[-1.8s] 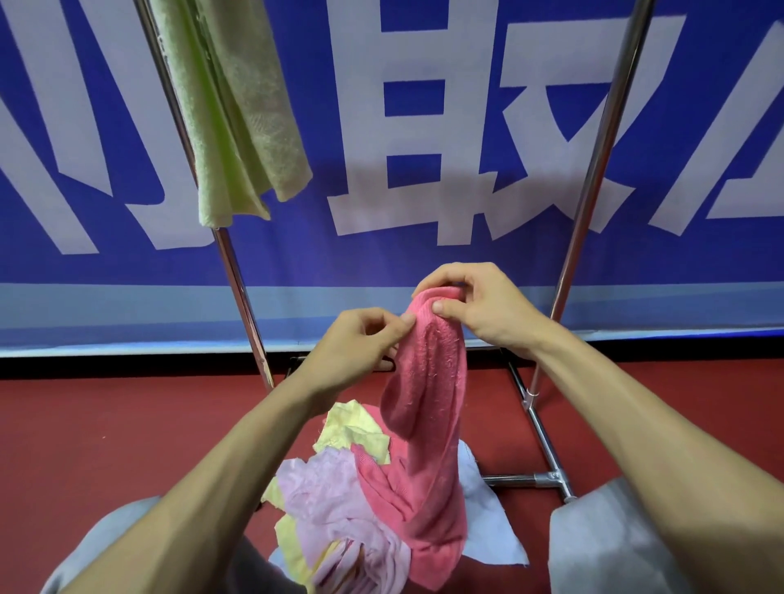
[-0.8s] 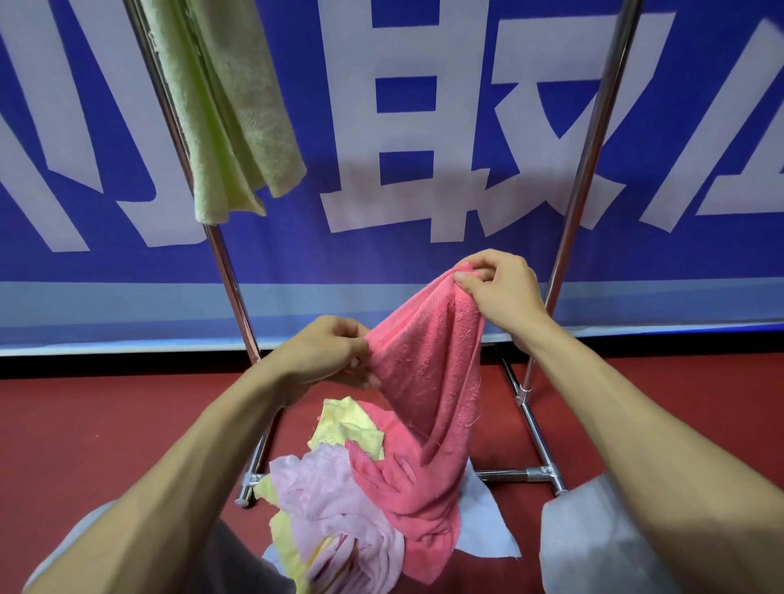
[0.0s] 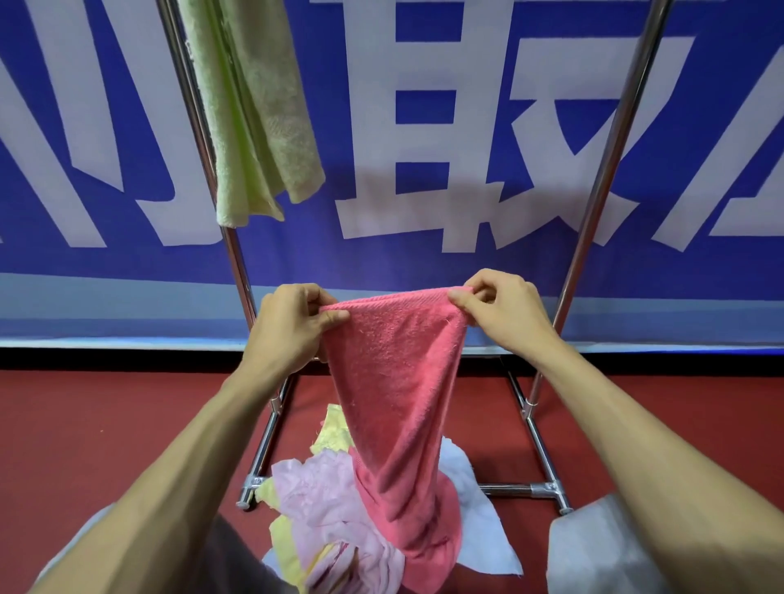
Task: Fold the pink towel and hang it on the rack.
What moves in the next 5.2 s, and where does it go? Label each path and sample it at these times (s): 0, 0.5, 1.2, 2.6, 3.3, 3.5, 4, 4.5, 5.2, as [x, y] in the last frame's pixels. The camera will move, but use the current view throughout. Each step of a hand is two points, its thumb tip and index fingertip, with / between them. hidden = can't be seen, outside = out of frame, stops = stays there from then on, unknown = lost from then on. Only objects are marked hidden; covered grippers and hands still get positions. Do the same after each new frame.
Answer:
pink towel: [398, 404] [408, 398] [395, 260] [406, 446] [401, 477] [401, 477] [407, 483] [412, 464] [408, 452]
left hand: [349, 308]/[340, 315] [350, 298]/[352, 297] [305, 77]/[320, 71] [351, 319]/[353, 326] [404, 326]/[406, 330] [406, 329]/[407, 324] [362, 378]/[391, 317] [407, 365]/[400, 298] [405, 332]/[409, 341]
right hand: [449, 289]/[460, 302] [456, 282]/[460, 280] [478, 36]/[482, 53] [463, 330]/[460, 335] [414, 339]/[408, 342] [413, 335]/[407, 339] [412, 339]/[414, 340] [426, 334]/[412, 336] [431, 340]/[426, 334]

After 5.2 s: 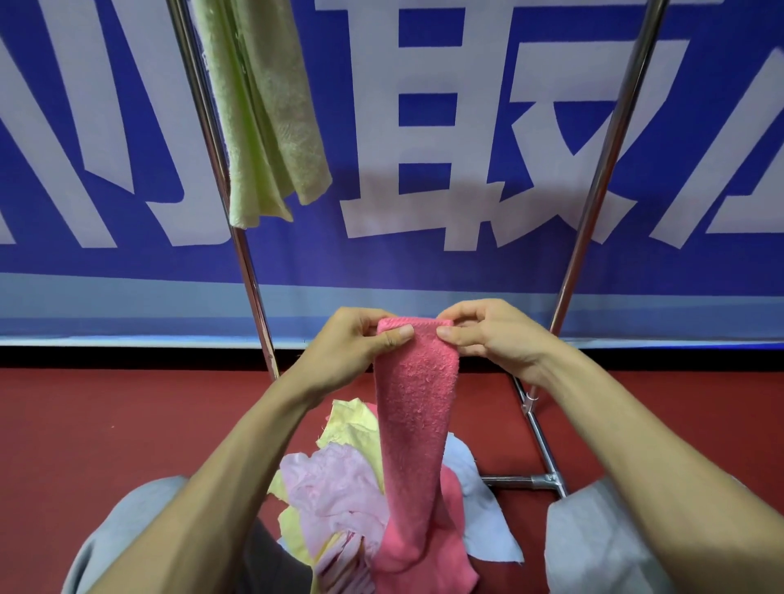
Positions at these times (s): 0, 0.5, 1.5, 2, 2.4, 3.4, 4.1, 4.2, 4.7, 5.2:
pink towel: [414, 441] [424, 415] [432, 199] [434, 297] [413, 383] [424, 423] [425, 426] [416, 420] [389, 421] [435, 423]
left hand: [410, 327]/[414, 336] [397, 253]/[405, 262] outside [401, 59]/[417, 93] [359, 227]/[363, 240] [377, 301]/[396, 320] [409, 309]/[418, 313] [396, 300]/[403, 310] [348, 301]/[348, 311] [404, 338]/[403, 357]
right hand: [435, 335]/[430, 330] [437, 246]/[436, 242] outside [479, 91]/[458, 94] [425, 294]/[410, 314] [429, 304]/[420, 297] [443, 294]/[437, 313] [438, 293]/[421, 325] [411, 330]/[399, 332] [444, 309]/[441, 299]

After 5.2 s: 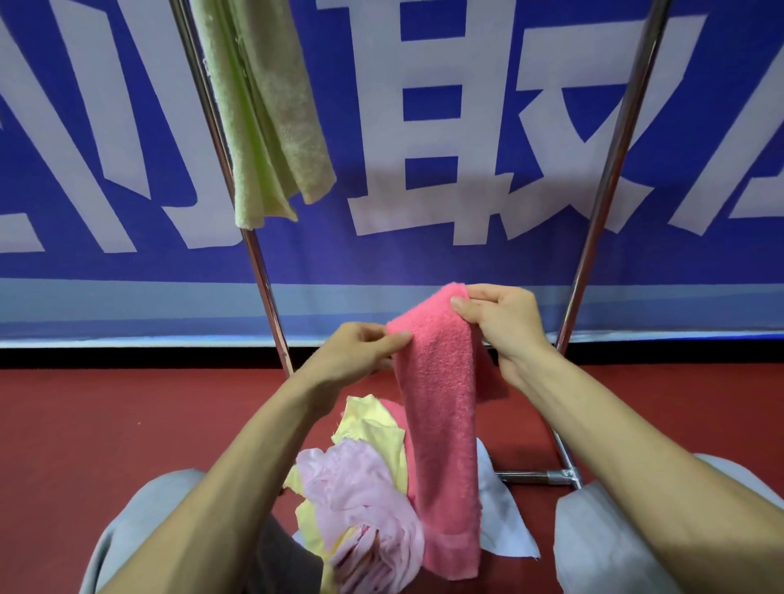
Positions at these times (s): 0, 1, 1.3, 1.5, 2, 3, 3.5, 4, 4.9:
pink towel: [442, 416] [375, 415] [394, 398] [397, 377] [412, 418] [426, 429] [408, 325] [406, 194] [315, 24]
left hand: [410, 333]/[410, 352] [354, 288]/[350, 289] [346, 292]/[345, 291] [347, 294]/[345, 294] [376, 291]/[370, 282] [412, 313]/[420, 316] [441, 201]/[447, 216] outside/[357, 3] outside
right hand: [450, 303]/[447, 293] [428, 297]/[401, 348] [409, 317]/[394, 335] [413, 332]/[402, 333] [425, 323]/[416, 314] [451, 310]/[444, 293] [433, 199]/[426, 195] outside outside

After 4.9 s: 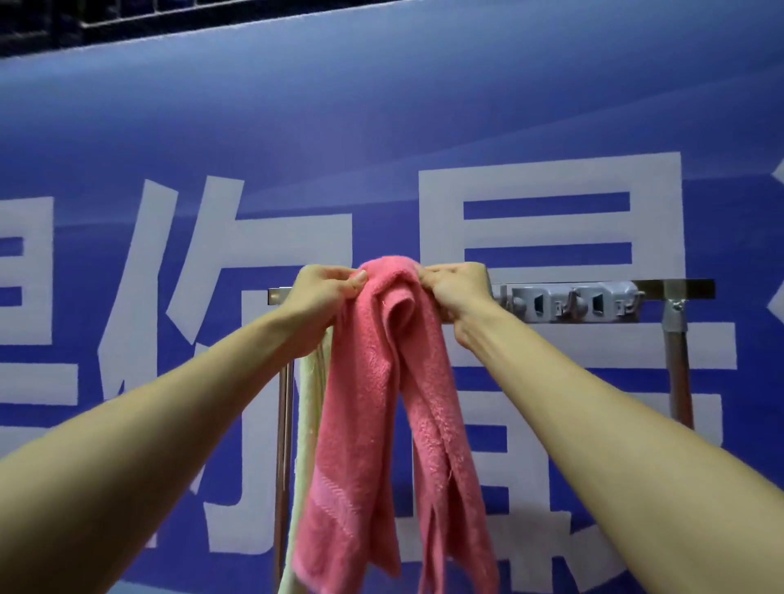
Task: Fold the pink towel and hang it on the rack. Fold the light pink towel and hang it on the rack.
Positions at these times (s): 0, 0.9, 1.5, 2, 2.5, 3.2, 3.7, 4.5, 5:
pink towel: [386, 416] [373, 451] outside stops
left hand: [370, 274]/[376, 284] [366, 309]/[361, 330] outside/[443, 572] outside outside outside outside outside outside
right hand: [402, 265]/[406, 278] [401, 328]/[395, 341] [494, 574]/[481, 550] outside outside outside outside outside outside

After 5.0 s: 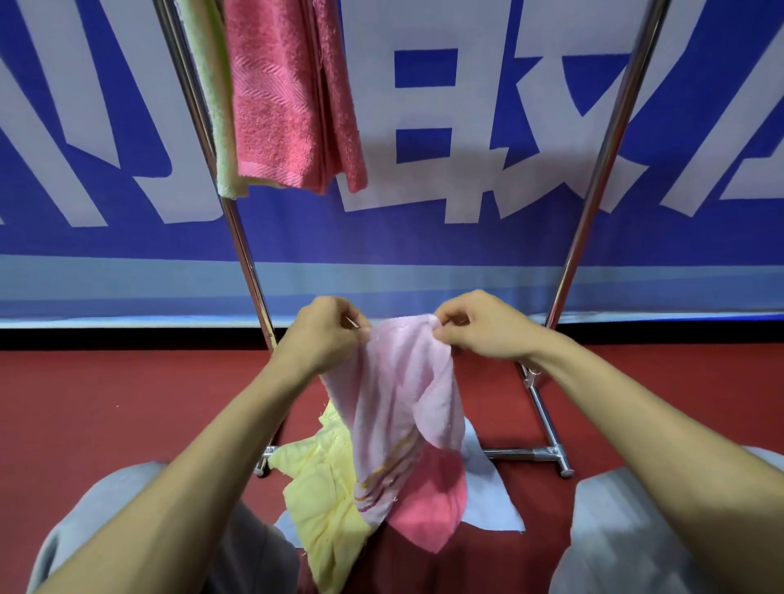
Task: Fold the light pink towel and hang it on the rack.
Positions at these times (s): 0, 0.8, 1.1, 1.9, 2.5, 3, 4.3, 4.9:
light pink towel with stripes: [394, 404] [415, 428] [393, 403] [454, 444] [443, 434] [403, 412] [383, 408] [415, 420]
left hand: [363, 328]/[368, 328] [399, 297]/[403, 319] [348, 281]/[361, 292] [436, 316]/[438, 321] [430, 310]/[437, 326] [393, 285]/[396, 294] [281, 260]/[292, 254] [376, 288]/[376, 292]
right hand: [436, 333]/[444, 343] [433, 340]/[422, 330] [445, 358]/[457, 356] [430, 309]/[450, 298] [431, 299]/[448, 293] [427, 309]/[432, 324] [464, 348]/[468, 353] [445, 318]/[432, 308]

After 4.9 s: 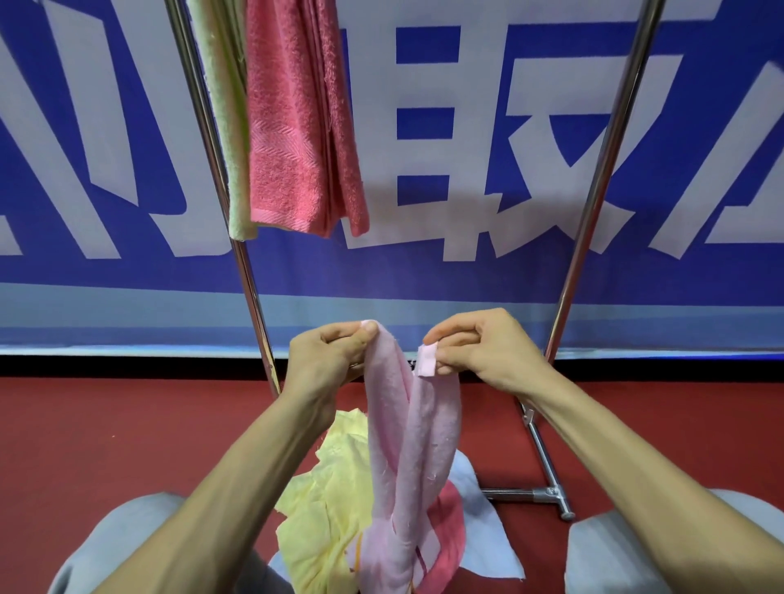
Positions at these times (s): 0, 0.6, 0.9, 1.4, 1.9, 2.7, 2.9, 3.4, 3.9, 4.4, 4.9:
light pink towel with stripes: [408, 459] [400, 466] [411, 457] [407, 457] [393, 445] [407, 439] [426, 425] [429, 310] [454, 267] [431, 370] [425, 434]
left hand: [375, 328]/[374, 331] [397, 336]/[401, 342] [404, 338]/[417, 342] [402, 336]/[412, 338] [364, 320]/[374, 320] [340, 312]/[345, 314] [363, 310]/[361, 315] [328, 103]/[336, 115] outside/[342, 7] [350, 202]/[362, 207] [372, 320]/[384, 326]
right hand: [439, 358]/[427, 348] [406, 346]/[411, 351] [410, 340]/[423, 347] [414, 367]/[404, 337] [416, 380]/[430, 371] [463, 312]/[465, 310] [484, 284]/[480, 283] [529, 80]/[514, 84] outside [493, 194]/[487, 200] [468, 319]/[464, 327]

